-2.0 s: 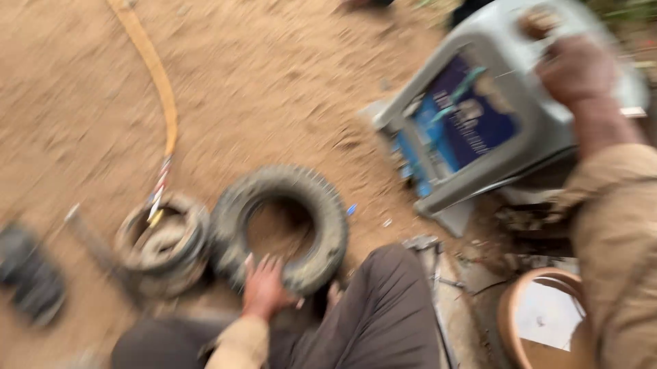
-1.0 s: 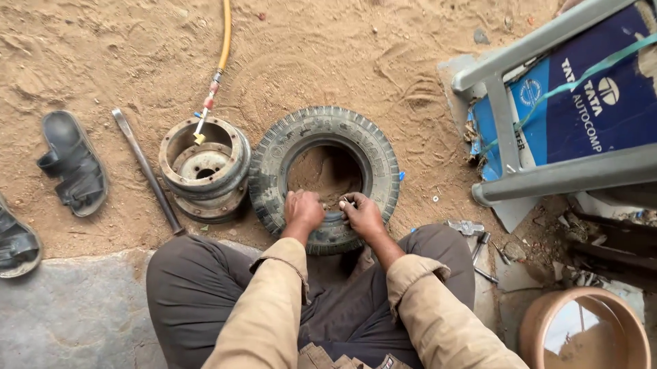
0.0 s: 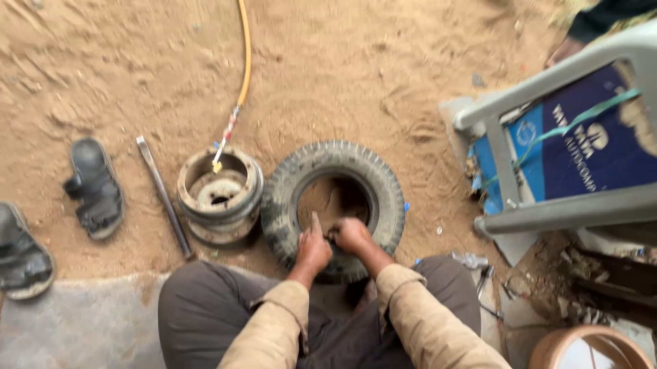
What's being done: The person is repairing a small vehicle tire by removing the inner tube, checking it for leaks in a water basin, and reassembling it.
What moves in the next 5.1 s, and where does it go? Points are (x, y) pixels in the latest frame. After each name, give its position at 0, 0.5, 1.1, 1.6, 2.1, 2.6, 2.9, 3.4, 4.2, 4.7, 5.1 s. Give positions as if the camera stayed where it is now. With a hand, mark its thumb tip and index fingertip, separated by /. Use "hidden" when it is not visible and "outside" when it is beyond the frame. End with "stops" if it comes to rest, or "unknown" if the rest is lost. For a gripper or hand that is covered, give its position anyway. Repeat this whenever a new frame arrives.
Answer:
yellow air hose with nozzle: (245, 84) (245, 84) (245, 84) (245, 84) (245, 84) (245, 84) (245, 84) (245, 84) (245, 84) (223, 71) (216, 108)
left hand: (323, 241)/(311, 211) (333, 234)/(329, 226) (329, 227)/(330, 228) (330, 227)/(328, 233) (328, 233)/(312, 207) (331, 233)/(311, 207) (330, 231)/(311, 207) (329, 233)/(310, 205) (236, 172)/(227, 159) (230, 159)/(221, 158) (251, 181)/(250, 181)
right hand: (330, 235)/(330, 230) (339, 234)/(342, 221) (334, 219)/(335, 216) (333, 218)/(331, 216) (332, 226)/(336, 222) (325, 219)/(338, 221) (325, 221)/(337, 223) (330, 221)/(334, 214) (327, 222)/(338, 225) (313, 216)/(314, 215) (299, 326)/(280, 300)

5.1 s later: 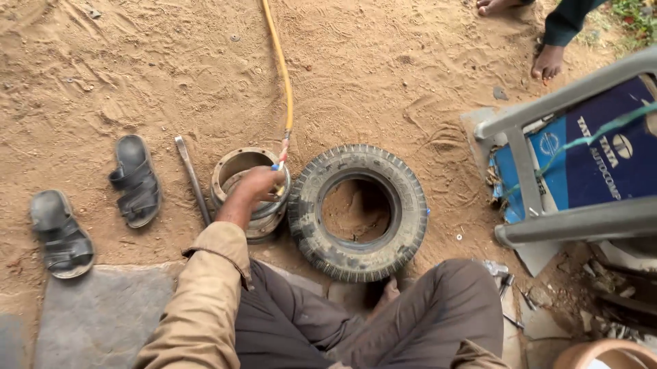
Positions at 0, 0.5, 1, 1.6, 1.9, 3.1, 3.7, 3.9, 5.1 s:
yellow air hose with nozzle: (288, 100) (366, 184) (443, 150) (413, 124) (398, 126) (441, 123) (438, 126) (421, 113) (385, 134)
left hand: (284, 178)/(282, 179) (394, 328)/(397, 319) (353, 227)/(352, 235) (348, 223)/(350, 232) (347, 229)/(354, 239) (352, 252)/(340, 231) (359, 254)/(346, 236) (342, 227)/(340, 228) (349, 232)/(351, 241)
right hand: (344, 301)/(325, 279) (368, 188)/(365, 197) (382, 167)/(388, 177) (361, 166)/(368, 176) (354, 169)/(363, 179) (420, 143)/(419, 147) (420, 147)/(425, 158) (391, 136)/(394, 148) (366, 159)/(373, 167)

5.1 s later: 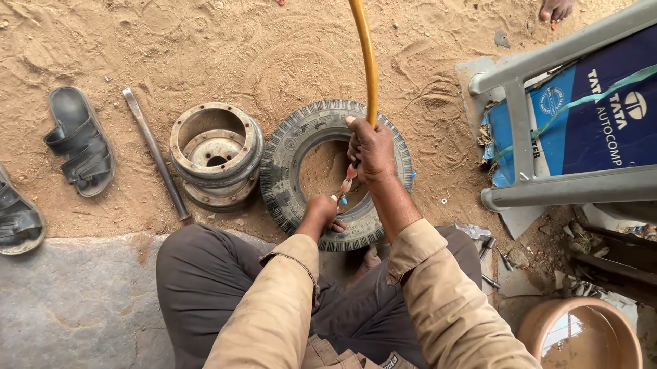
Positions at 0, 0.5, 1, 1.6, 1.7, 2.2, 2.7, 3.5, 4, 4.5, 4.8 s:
small black tire: (336, 174) (334, 174) (334, 174) (337, 173) (337, 173) (338, 174) (350, 182) (338, 177) stops
yellow air hose with nozzle: (372, 100) (371, 98) (379, 96) (393, 89) (408, 119) stops
open metal wheel rim half: (216, 145) (216, 145) (216, 145) (216, 145) (215, 138) (200, 124) (285, 175) (341, 164) (337, 172) stops
left hand: (333, 197)/(334, 205) (330, 198)/(332, 203) (332, 195)/(336, 202) (287, 172)/(274, 155) (270, 163)/(253, 145) (219, 161)/(218, 149) (244, 144)/(243, 150) (313, 141)/(311, 130) (312, 144)/(311, 140) (306, 147)/(297, 142) (305, 148)/(293, 142)
right hand: (351, 120)/(358, 130) (351, 120)/(358, 130) (359, 116)/(365, 128) (420, 136)/(424, 123) (390, 166)/(393, 151) (344, 250)/(345, 208) (367, 192)/(357, 182) (387, 164)/(389, 152) (378, 174)/(384, 168) (377, 170)/(387, 161) (378, 170)/(388, 161)

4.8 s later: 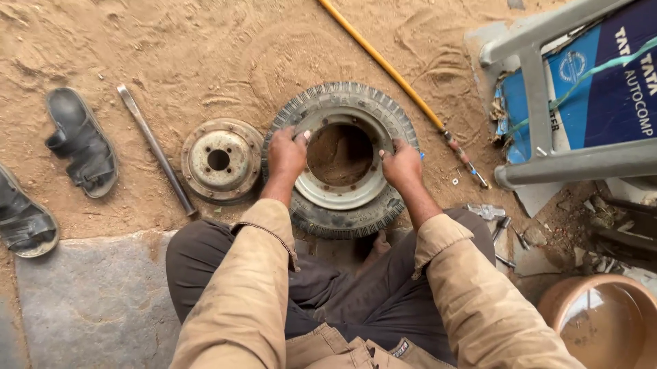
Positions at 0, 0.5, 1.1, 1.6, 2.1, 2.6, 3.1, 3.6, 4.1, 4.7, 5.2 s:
open metal wheel rim half: (341, 157) (340, 144) (341, 154) (340, 156) (341, 158) (338, 159) (339, 157) (341, 158) (337, 153) (329, 151) (339, 154)
left hand: (303, 132)/(291, 126) (303, 121)/(298, 119) (305, 132)/(294, 126) (304, 152)/(290, 117) (310, 153)/(296, 119) (308, 155)/(296, 121) (308, 154)/(296, 120) (309, 154)/(297, 119) (322, 164)/(295, 117) stops
right hand: (381, 149)/(392, 138) (383, 143)/(391, 131) (382, 149)/(394, 139) (358, 172)/(353, 168) (346, 196)/(342, 193) (344, 198)/(337, 195) (343, 195)/(342, 192) (346, 195)/(344, 193) (333, 145)/(333, 140) (309, 81)/(326, 55) (402, 156)/(408, 152)

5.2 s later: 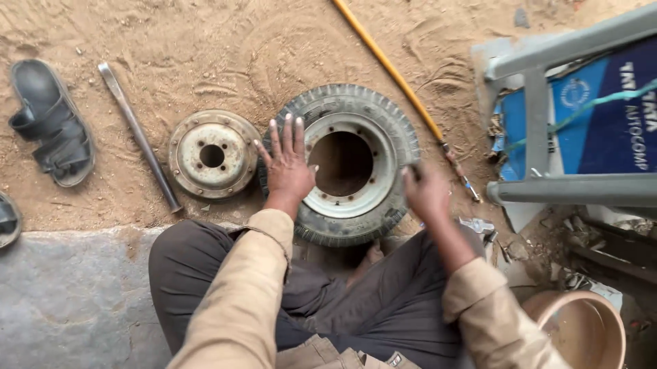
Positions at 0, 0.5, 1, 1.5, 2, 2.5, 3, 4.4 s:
small black tire: (341, 165) (326, 167) (330, 155) (331, 159) (336, 168) (324, 174) stops
open metal wheel rim half: (342, 164) (327, 164) (331, 155) (331, 158) (336, 168) (325, 174) (327, 171) (333, 172)
metal hammer: (478, 229) (478, 229) (478, 229) (478, 229) (470, 243) (464, 242) (466, 246) (380, 78)
left hand: (316, 166)/(296, 118) (322, 198)/(316, 196) (327, 195)/(324, 192) (325, 198)/(324, 195) (345, 245)/(328, 205) (320, 213)/(317, 210) (324, 210)/(322, 206) (351, 244)/(327, 203)
right hand: (402, 170)/(407, 165) (460, 209)/(463, 205) (462, 275)/(463, 279) (457, 266)/(457, 271) (442, 289)/(455, 291) (441, 292)/(453, 292) (454, 283)/(462, 287) (395, 176)/(391, 190)

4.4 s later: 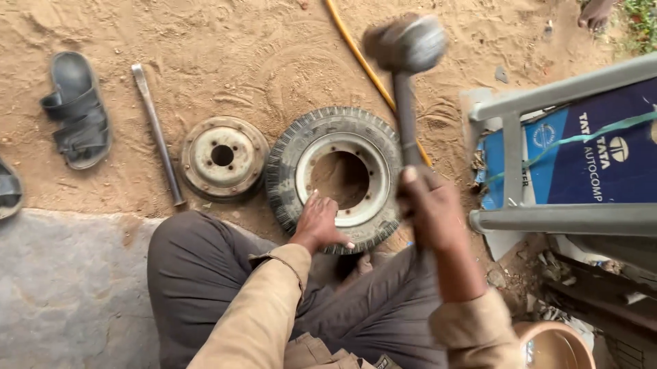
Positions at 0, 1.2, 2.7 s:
metal hammer: (404, 87) (443, 224) (437, 216)
left hand: (352, 247)/(333, 207) (333, 209)/(333, 208) (323, 250)/(327, 201)
right hand: (407, 172)/(400, 188) (455, 252)/(461, 264) (340, 211)/(338, 208)

